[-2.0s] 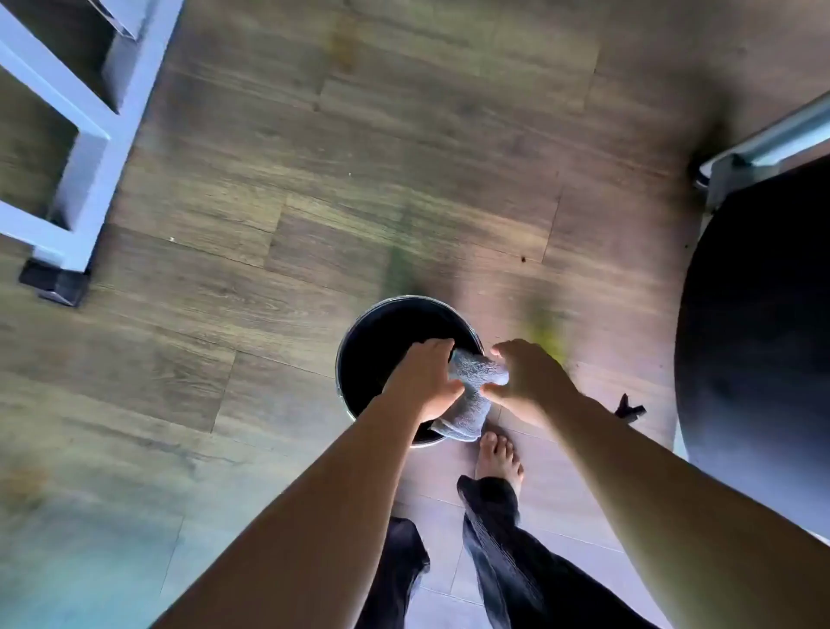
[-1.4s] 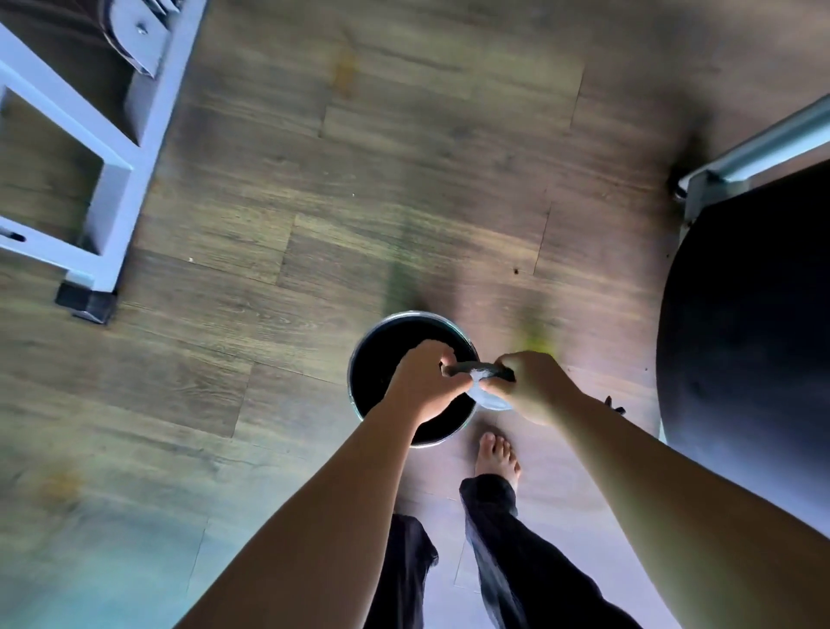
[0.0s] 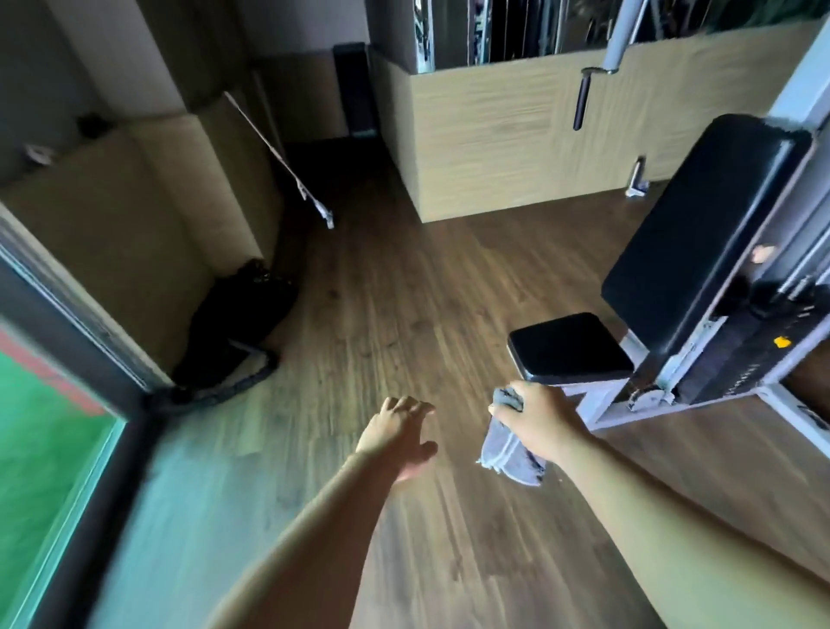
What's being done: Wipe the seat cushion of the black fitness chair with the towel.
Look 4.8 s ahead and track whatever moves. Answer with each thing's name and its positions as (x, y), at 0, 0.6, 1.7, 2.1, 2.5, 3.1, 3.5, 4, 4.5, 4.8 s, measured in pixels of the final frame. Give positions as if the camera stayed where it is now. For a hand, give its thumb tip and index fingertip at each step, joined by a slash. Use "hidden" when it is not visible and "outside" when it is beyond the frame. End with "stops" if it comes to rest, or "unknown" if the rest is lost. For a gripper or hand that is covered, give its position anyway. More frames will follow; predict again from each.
gray towel: (511, 444) (438, 322) (560, 313) (561, 340) (555, 345) (556, 350) (564, 344) (563, 332) (573, 325) (585, 331)
left hand: (437, 442)/(435, 404) (399, 319)/(406, 300) (566, 305)/(567, 305) (566, 322)/(579, 319) (547, 326)/(564, 321) (547, 326)/(564, 322) (547, 326)/(563, 322) (539, 322)/(556, 317) (533, 323)/(549, 319) (528, 324)/(544, 319)
right hand: (495, 406)/(525, 414) (434, 300)/(452, 304) (557, 319)/(554, 326) (559, 340)/(579, 348) (546, 335)/(574, 337) (554, 340)/(581, 341) (552, 334)/(579, 336) (553, 323)/(577, 321) (556, 317)/(579, 315) (574, 321)/(597, 318)

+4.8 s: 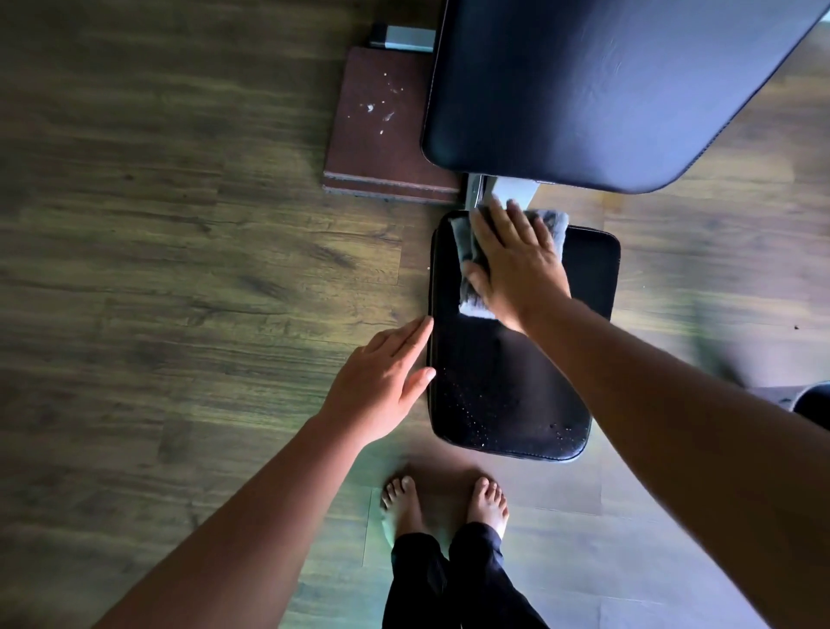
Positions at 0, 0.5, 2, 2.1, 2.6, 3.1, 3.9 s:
gray towel: (507, 259) (505, 320) (540, 392) (566, 352) (583, 343) (570, 354) (529, 326)
left hand: (429, 368)/(425, 317) (428, 394)/(425, 341) (437, 424)/(433, 363) (438, 424)/(434, 363) (438, 423)/(435, 362) (453, 412)/(446, 351) (464, 405)/(455, 349)
right hand: (469, 261)/(482, 210) (465, 320)/(474, 264) (503, 394)/(517, 336) (527, 344)/(551, 293) (547, 337)/(572, 287) (533, 347)/(552, 294) (493, 337)/(508, 282)

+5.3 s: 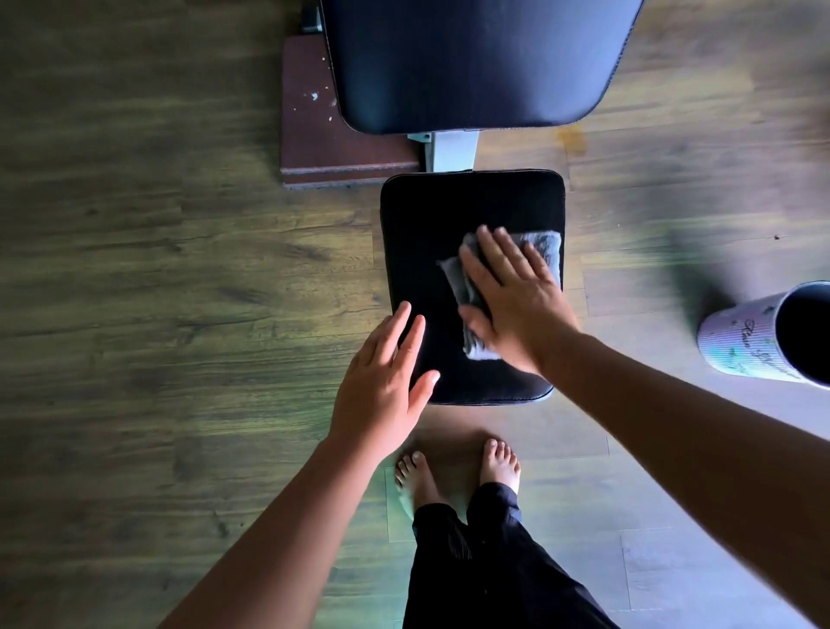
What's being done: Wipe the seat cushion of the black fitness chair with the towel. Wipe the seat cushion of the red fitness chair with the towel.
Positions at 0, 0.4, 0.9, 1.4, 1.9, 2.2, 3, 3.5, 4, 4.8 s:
gray towel: (503, 291) (513, 314) (440, 258) (442, 241) (508, 224) (461, 317) (722, 398) outside hidden hidden
left hand: (430, 371)/(413, 320) (421, 377)/(404, 325) (414, 392)/(390, 336) (416, 395)/(389, 337) (418, 396)/(390, 335) (418, 395)/(390, 336) (630, 413)/(635, 309) outside unknown
right hand: (471, 304)/(473, 247) (470, 336)/(482, 277) (401, 268)/(409, 215) (402, 259)/(413, 206) (466, 228)/(482, 176) (422, 336)/(436, 269) (741, 411)/(763, 377) outside unknown

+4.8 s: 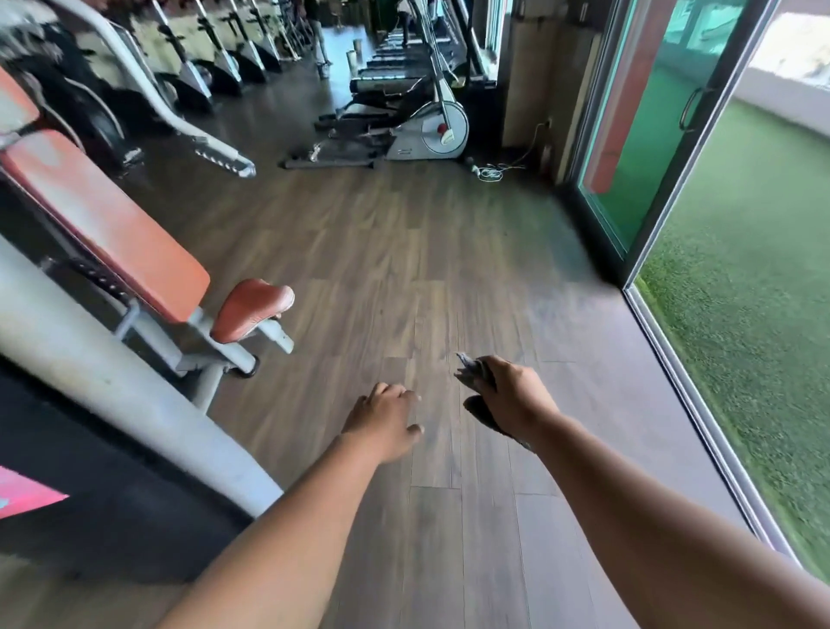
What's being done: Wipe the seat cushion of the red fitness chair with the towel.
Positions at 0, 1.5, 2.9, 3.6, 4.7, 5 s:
gray towel: (480, 392) (296, 202) (242, 296) (242, 294) (244, 303) (227, 313)
left hand: (422, 418)/(417, 389) (284, 244)/(271, 243) (266, 303)/(248, 315) (265, 301)/(247, 313) (253, 314)/(232, 324) (247, 323)/(225, 335)
right hand: (472, 384)/(480, 372) (290, 203)/(288, 201) (235, 303)/(224, 302) (237, 303)/(227, 301) (241, 309)/(228, 313) (221, 321)/(208, 323)

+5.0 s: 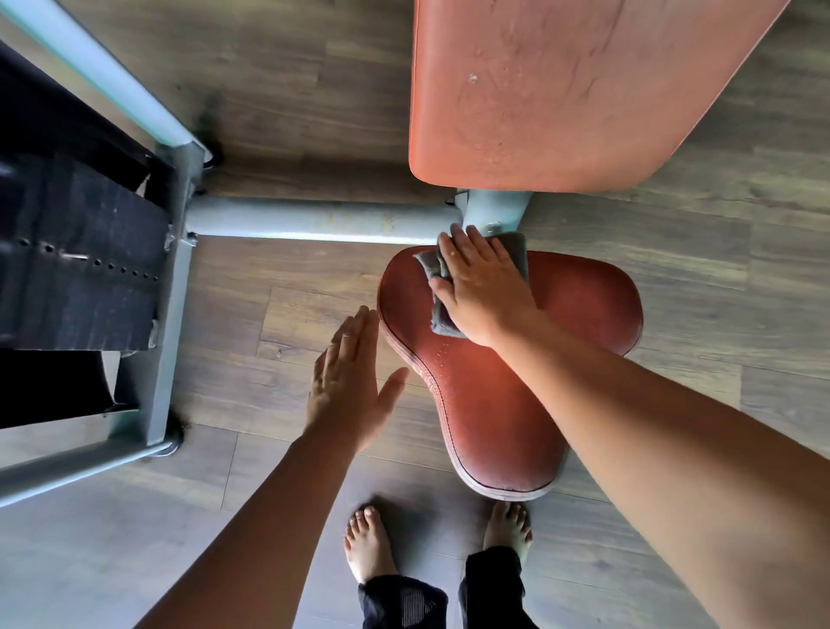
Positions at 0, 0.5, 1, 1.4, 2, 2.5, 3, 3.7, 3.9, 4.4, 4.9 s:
gray towel: (473, 281) (443, 277) (432, 290) (457, 340) (474, 297) (503, 338) (524, 367) (527, 405) (582, 346) (522, 344) (460, 288)
left hand: (407, 364)/(368, 308) (418, 369)/(372, 313) (426, 375)/(371, 319) (429, 381)/(375, 327) (437, 410)/(399, 350) (450, 441)/(429, 377) (458, 461)/(438, 398) (462, 471)/(446, 407) stops
right hand: (431, 280)/(443, 237) (411, 284)/(412, 237) (403, 305)/(390, 259) (434, 350)/(406, 309) (442, 305)/(441, 258) (465, 347)/(466, 294) (482, 371)/(484, 319) (485, 416)/(491, 356) (539, 349)/(545, 300) (491, 340)/(492, 290) (424, 294)/(429, 249)

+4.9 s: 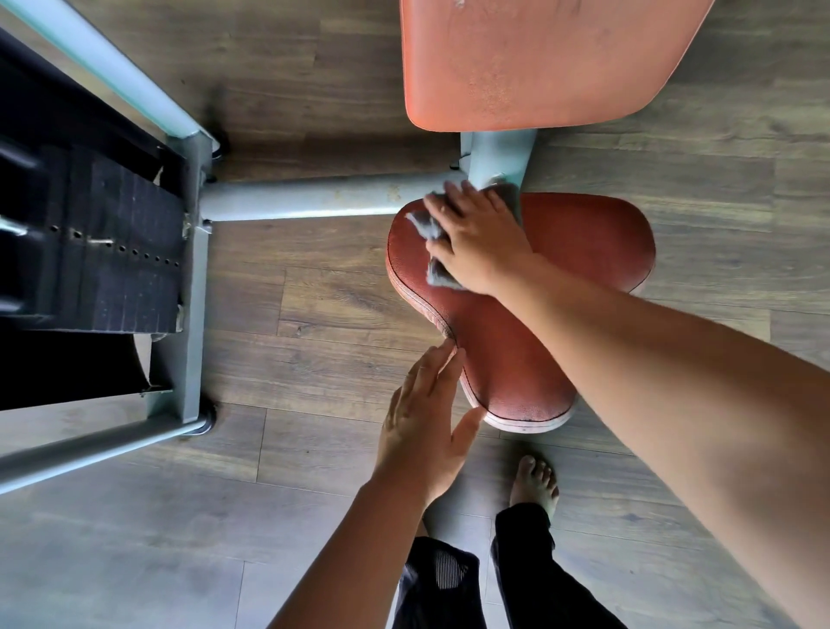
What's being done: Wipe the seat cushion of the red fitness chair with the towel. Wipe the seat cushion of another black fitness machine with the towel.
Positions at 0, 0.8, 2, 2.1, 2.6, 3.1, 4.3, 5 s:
gray towel: (466, 233) (536, 352) (747, 477) outside hidden hidden hidden hidden
left hand: (479, 404)/(458, 347) (478, 404)/(451, 348) (577, 482)/(527, 375) (681, 551)/(618, 401) unknown
right hand: (430, 241)/(432, 198) (506, 371)/(501, 311) (776, 418)/(762, 389) outside unknown

